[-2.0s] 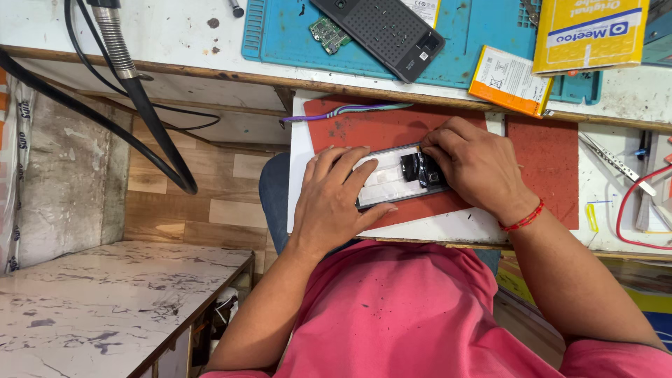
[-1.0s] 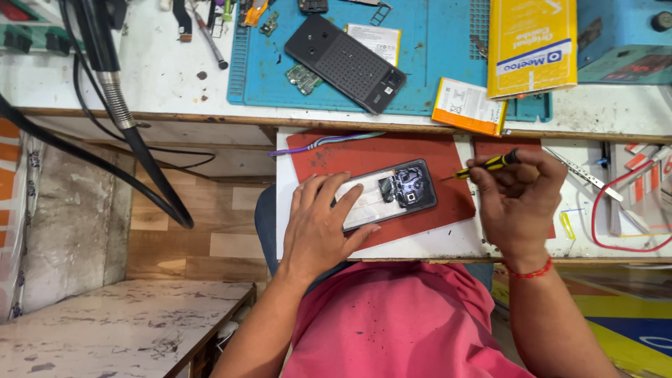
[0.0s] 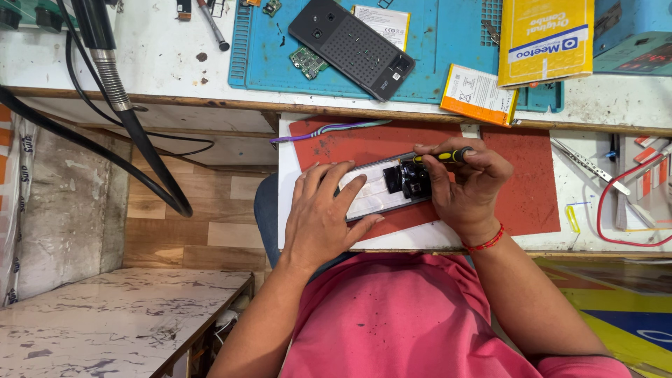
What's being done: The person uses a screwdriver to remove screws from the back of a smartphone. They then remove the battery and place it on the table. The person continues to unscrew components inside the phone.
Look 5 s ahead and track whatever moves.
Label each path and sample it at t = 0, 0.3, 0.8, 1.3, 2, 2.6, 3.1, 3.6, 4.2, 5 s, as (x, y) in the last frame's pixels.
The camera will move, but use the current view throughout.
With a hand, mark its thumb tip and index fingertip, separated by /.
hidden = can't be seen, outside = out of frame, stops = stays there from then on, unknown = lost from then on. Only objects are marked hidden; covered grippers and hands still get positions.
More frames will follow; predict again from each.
yellow and black screwdriver: (441, 156) (440, 158) (433, 145) (439, 157) (436, 158) (421, 150) (424, 131) (426, 141) (424, 149) (467, 64)
right hand: (429, 161)/(465, 158) (428, 161)/(464, 158) (421, 153)/(451, 132) (429, 161)/(454, 143) (425, 159)/(447, 142) (417, 159)/(410, 143) (406, 144)/(422, 120) (417, 145)/(431, 123) (421, 155)/(420, 138) (444, 58)/(456, 38)

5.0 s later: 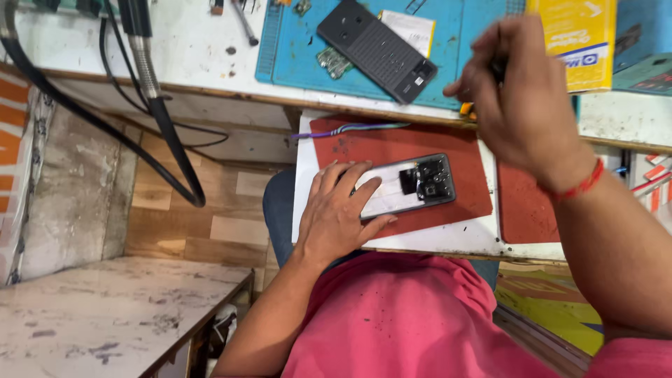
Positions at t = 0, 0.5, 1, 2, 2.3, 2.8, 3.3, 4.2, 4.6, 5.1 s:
yellow and black screwdriver: (496, 71) hidden hidden hidden hidden hidden hidden (529, 209) (512, 216) (510, 214)
right hand: (474, 63)/(486, 45) (381, 71)/(381, 66) (395, 61)/(396, 56) (449, 201)/(452, 200) (445, 200)/(450, 199) (450, 199)/(452, 198) (450, 204)/(446, 196) (517, 202)/(572, 216) (494, 211)/(548, 223) (490, 209)/(544, 223)

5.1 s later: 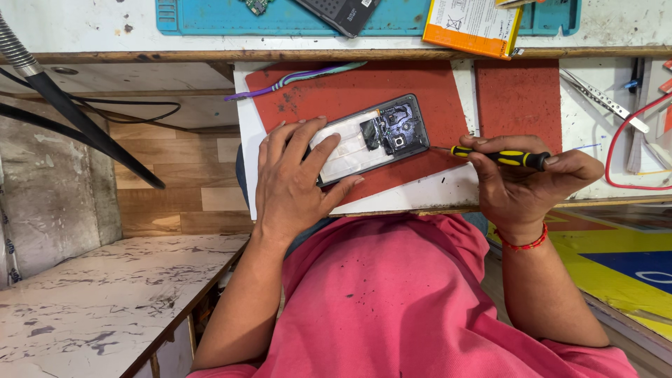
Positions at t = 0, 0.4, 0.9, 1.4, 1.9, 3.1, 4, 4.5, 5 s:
yellow and black screwdriver: (496, 156) (497, 146) (476, 147) (468, 168) (471, 164) (456, 161) (441, 140) (443, 138) (438, 135)
left hand: (362, 182)/(335, 140) (391, 177)/(384, 153) (400, 173)/(398, 164) (397, 171)/(392, 165) (399, 169)/(392, 162) (399, 171)/(406, 155) (360, 180)/(333, 139) stops
right hand: (472, 153)/(535, 162) (482, 146)/(542, 145) (459, 146)/(518, 140) (446, 166)/(510, 170) (452, 161)/(518, 164) (442, 160)/(488, 158) (450, 144)/(451, 114) (450, 145)/(456, 123) (448, 145)/(458, 114)

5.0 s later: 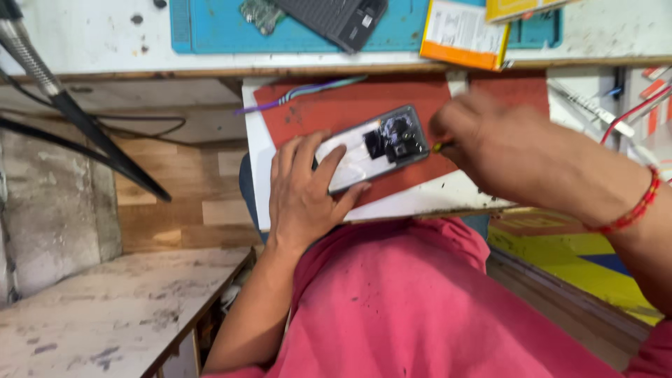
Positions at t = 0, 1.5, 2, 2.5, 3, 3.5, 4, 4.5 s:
yellow and black screwdriver: (444, 145) hidden hidden hidden (527, 133) (514, 121) (502, 109) (474, 120)
left hand: (365, 187)/(342, 149) (369, 196)/(309, 139) (365, 195)/(332, 144) (368, 192)/(334, 149) stops
right hand: (453, 154)/(462, 125) (355, 14)/(365, 13) (429, 111)/(437, 106) (426, 132)/(431, 126) (425, 136)/(423, 127) (448, 126)/(445, 105) (488, 110)/(543, 94) (458, 122)/(509, 118)

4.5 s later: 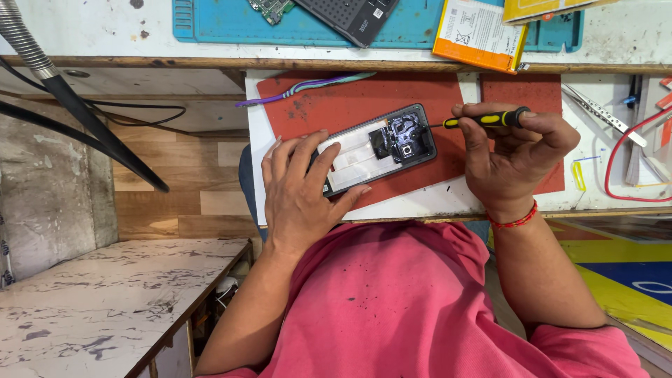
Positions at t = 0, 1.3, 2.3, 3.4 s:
yellow and black screwdriver: (483, 121) (491, 123) (465, 122) (450, 116)
left hand: (367, 189)/(335, 148) (431, 188)/(421, 127) (427, 184)/(417, 137) (367, 195)/(333, 137)
right hand: (466, 122)/(520, 120) (472, 125)/(530, 122) (440, 121)/(490, 103) (454, 132)/(444, 100)

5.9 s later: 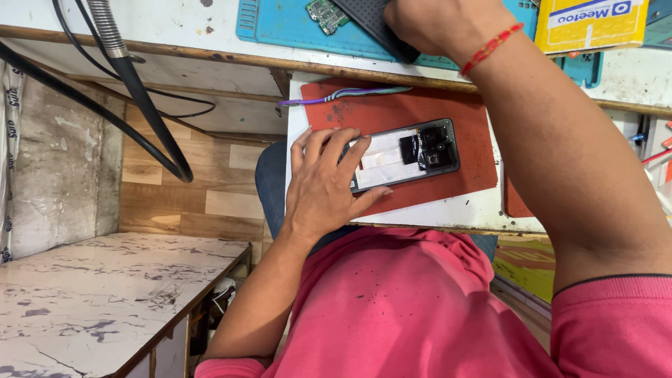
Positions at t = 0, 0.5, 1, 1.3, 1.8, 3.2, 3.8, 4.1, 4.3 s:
yellow and black screwdriver: hidden hidden (527, 178) (531, 172) (534, 171) (488, 177) (482, 177) stops

